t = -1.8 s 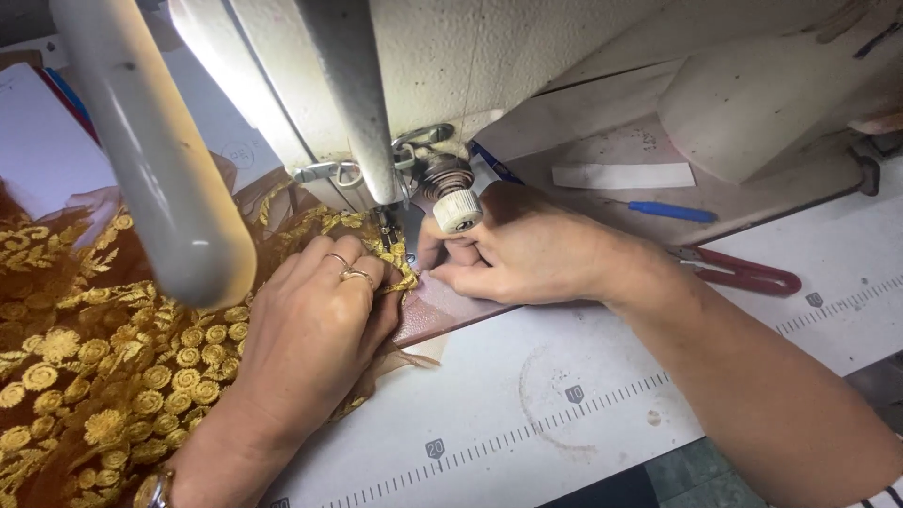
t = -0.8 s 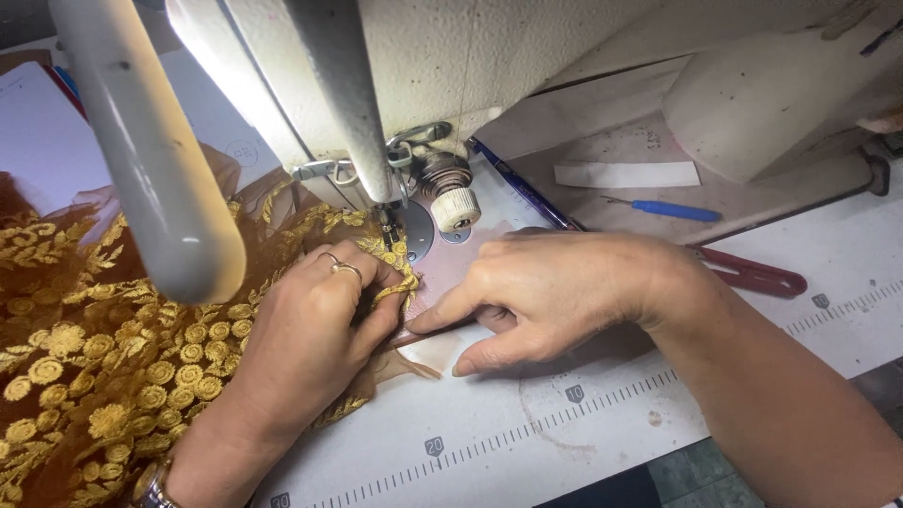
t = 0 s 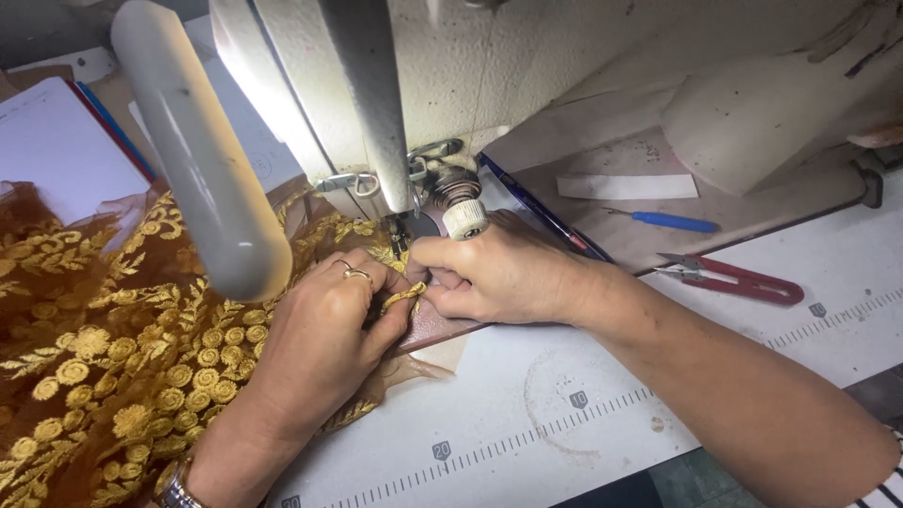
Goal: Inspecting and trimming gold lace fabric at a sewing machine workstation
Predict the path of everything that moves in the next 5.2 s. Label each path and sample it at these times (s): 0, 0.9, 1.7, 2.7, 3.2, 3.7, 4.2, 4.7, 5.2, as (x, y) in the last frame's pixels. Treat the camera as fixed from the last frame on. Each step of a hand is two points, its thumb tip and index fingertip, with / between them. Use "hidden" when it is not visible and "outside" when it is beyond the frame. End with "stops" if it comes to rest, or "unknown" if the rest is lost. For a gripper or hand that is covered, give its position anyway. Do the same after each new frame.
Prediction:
gold embroidered brown lace fabric: (176, 346) (177, 342) (175, 336) (175, 340) (187, 319) (166, 327) (172, 330) (173, 333) (182, 339)
left hand: (408, 305)/(395, 296) (415, 320)/(391, 310) (393, 340)/(409, 297) (400, 322)/(400, 293) (249, 404)/(247, 341) (345, 359)/(356, 299) (374, 313)/(378, 277) (386, 384)/(371, 262) (448, 412)/(400, 347)
right hand: (440, 288)/(448, 282) (442, 283)/(426, 275) (456, 286)/(419, 281) (467, 294)/(404, 303) (465, 296)/(420, 303) (466, 297)/(420, 307) (471, 396)/(421, 380) (480, 449)/(410, 423) (453, 366)/(438, 372)

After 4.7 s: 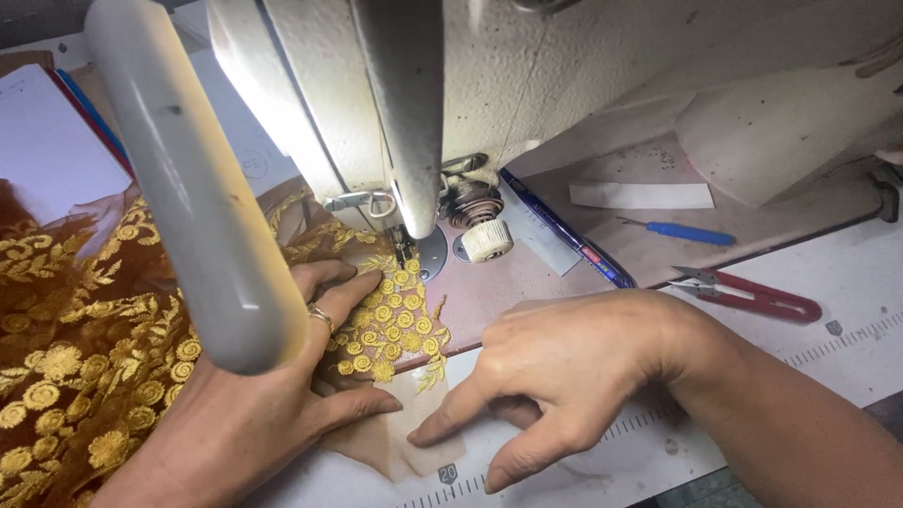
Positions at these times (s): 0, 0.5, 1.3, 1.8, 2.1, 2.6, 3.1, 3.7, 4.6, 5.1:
left hand: (388, 401)/(373, 271) (453, 430)/(403, 361) (308, 300)/(315, 267) (307, 293)/(313, 261) (300, 295)/(303, 275) (293, 298)/(305, 289) (301, 300)/(314, 274) (374, 289)/(368, 288) (397, 291)/(379, 293) (402, 291)/(365, 299)
right hand: (495, 484)/(416, 448) (467, 392)/(448, 396) (419, 277)/(400, 262) (415, 274)/(397, 265) (417, 272)/(403, 262) (407, 279)/(397, 272) (403, 281)/(400, 278) (419, 280)/(402, 275) (429, 292)/(410, 266) (424, 294)/(409, 283)

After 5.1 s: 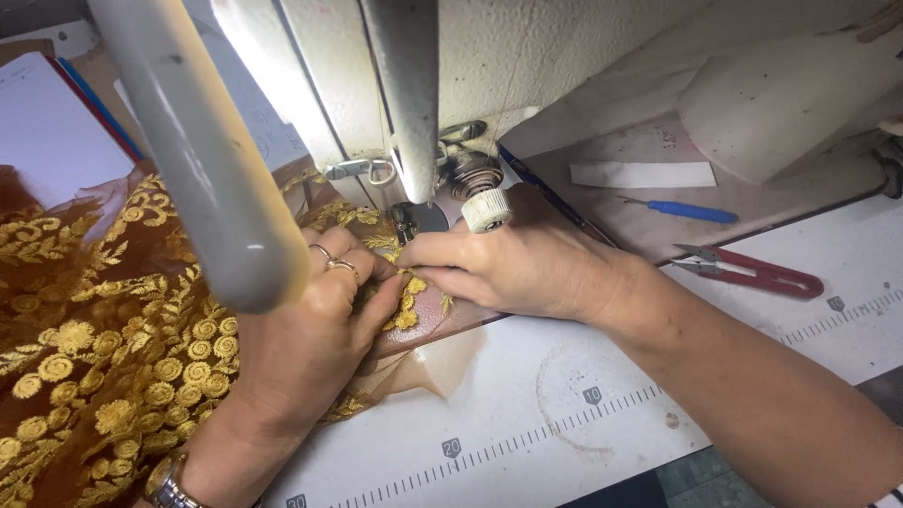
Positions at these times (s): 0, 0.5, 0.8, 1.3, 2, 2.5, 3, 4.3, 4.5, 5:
left hand: (404, 273)/(368, 281) (401, 276)/(364, 287) (300, 351)/(275, 310) (418, 427)/(416, 387) (377, 365)/(321, 290) (403, 287)/(385, 285) (401, 281)/(375, 292) (384, 272)/(389, 261) (397, 277)/(400, 258) (383, 282)/(401, 265)
right hand: (426, 275)/(411, 265) (426, 280)/(418, 272) (434, 259)/(420, 254) (426, 269)/(413, 265) (420, 273)/(410, 281) (423, 271)/(413, 278) (420, 273)/(412, 277) (437, 419)/(398, 298) (427, 417)/(401, 298) (470, 279)/(448, 272)

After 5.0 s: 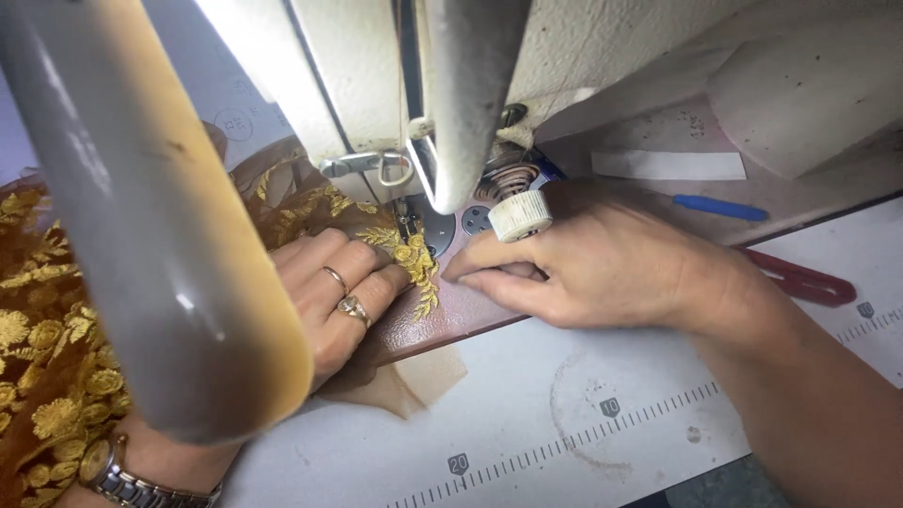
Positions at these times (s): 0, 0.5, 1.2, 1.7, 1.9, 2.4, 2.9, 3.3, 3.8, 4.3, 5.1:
gold embroidered brown lace fabric: (127, 339) (130, 327) (132, 312) (117, 319) (120, 315) (123, 317) (122, 299) stops
left hand: (386, 283)/(406, 264) (350, 306)/(394, 261) (358, 264)/(354, 278) (388, 270)/(362, 261) (377, 268)/(358, 260) (400, 277)/(355, 279) (391, 278)/(372, 279) (394, 291)/(367, 295) (375, 250)/(354, 267) (379, 289)/(397, 261) (381, 303)/(406, 265)
right hand: (483, 281)/(457, 272) (483, 272)/(430, 270) (486, 416)/(501, 417) (389, 388)/(400, 288) (369, 389)/(378, 289) (416, 379)/(414, 334) (480, 313)/(425, 301) (472, 314)/(419, 296) (454, 311)/(416, 297) stops

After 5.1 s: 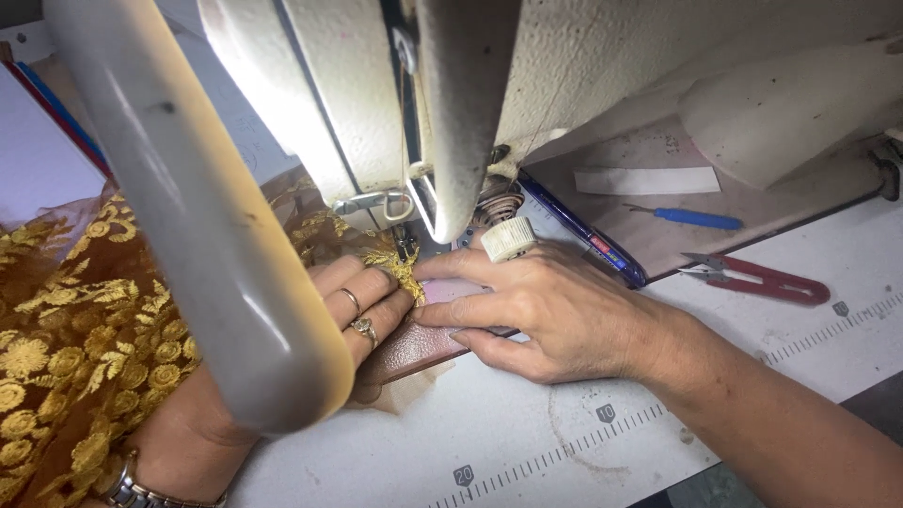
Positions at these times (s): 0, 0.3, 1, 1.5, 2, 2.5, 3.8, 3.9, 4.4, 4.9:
left hand: (385, 325)/(407, 288) (391, 339)/(407, 291) (403, 311)/(348, 344) (400, 329)/(362, 340) (428, 379)/(419, 334) (387, 364)/(399, 353) (373, 348)/(387, 316) (373, 348)/(379, 322) (360, 340)/(344, 342) (364, 343)/(369, 317)
right hand: (460, 331)/(422, 320) (474, 301)/(451, 290) (460, 310)/(427, 304) (460, 314)/(426, 308) (463, 315)/(427, 307) (460, 313)/(427, 303) (453, 296)/(415, 287) (453, 297)/(416, 287) (448, 290)/(413, 278) (453, 283)/(415, 276)

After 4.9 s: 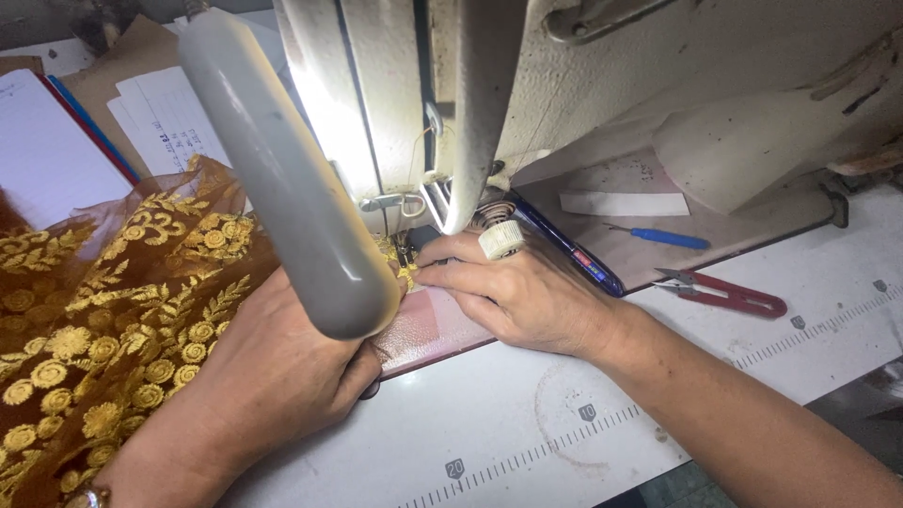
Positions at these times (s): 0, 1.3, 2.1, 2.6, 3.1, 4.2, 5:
gold embroidered brown lace fabric: (167, 327) (167, 325) (143, 325) (158, 326) (157, 328) (162, 325) (265, 246)
left hand: (368, 336)/(374, 312) (354, 324)/(380, 281) (362, 316)/(340, 322) (375, 335)/(410, 287) (378, 331)/(412, 284) (380, 330)/(410, 293) (355, 306)/(387, 274)
right hand: (452, 283)/(417, 276) (453, 282)/(421, 277) (459, 286)/(416, 283) (465, 281)/(420, 283) (468, 280)/(428, 276) (834, 210)/(818, 178) outside

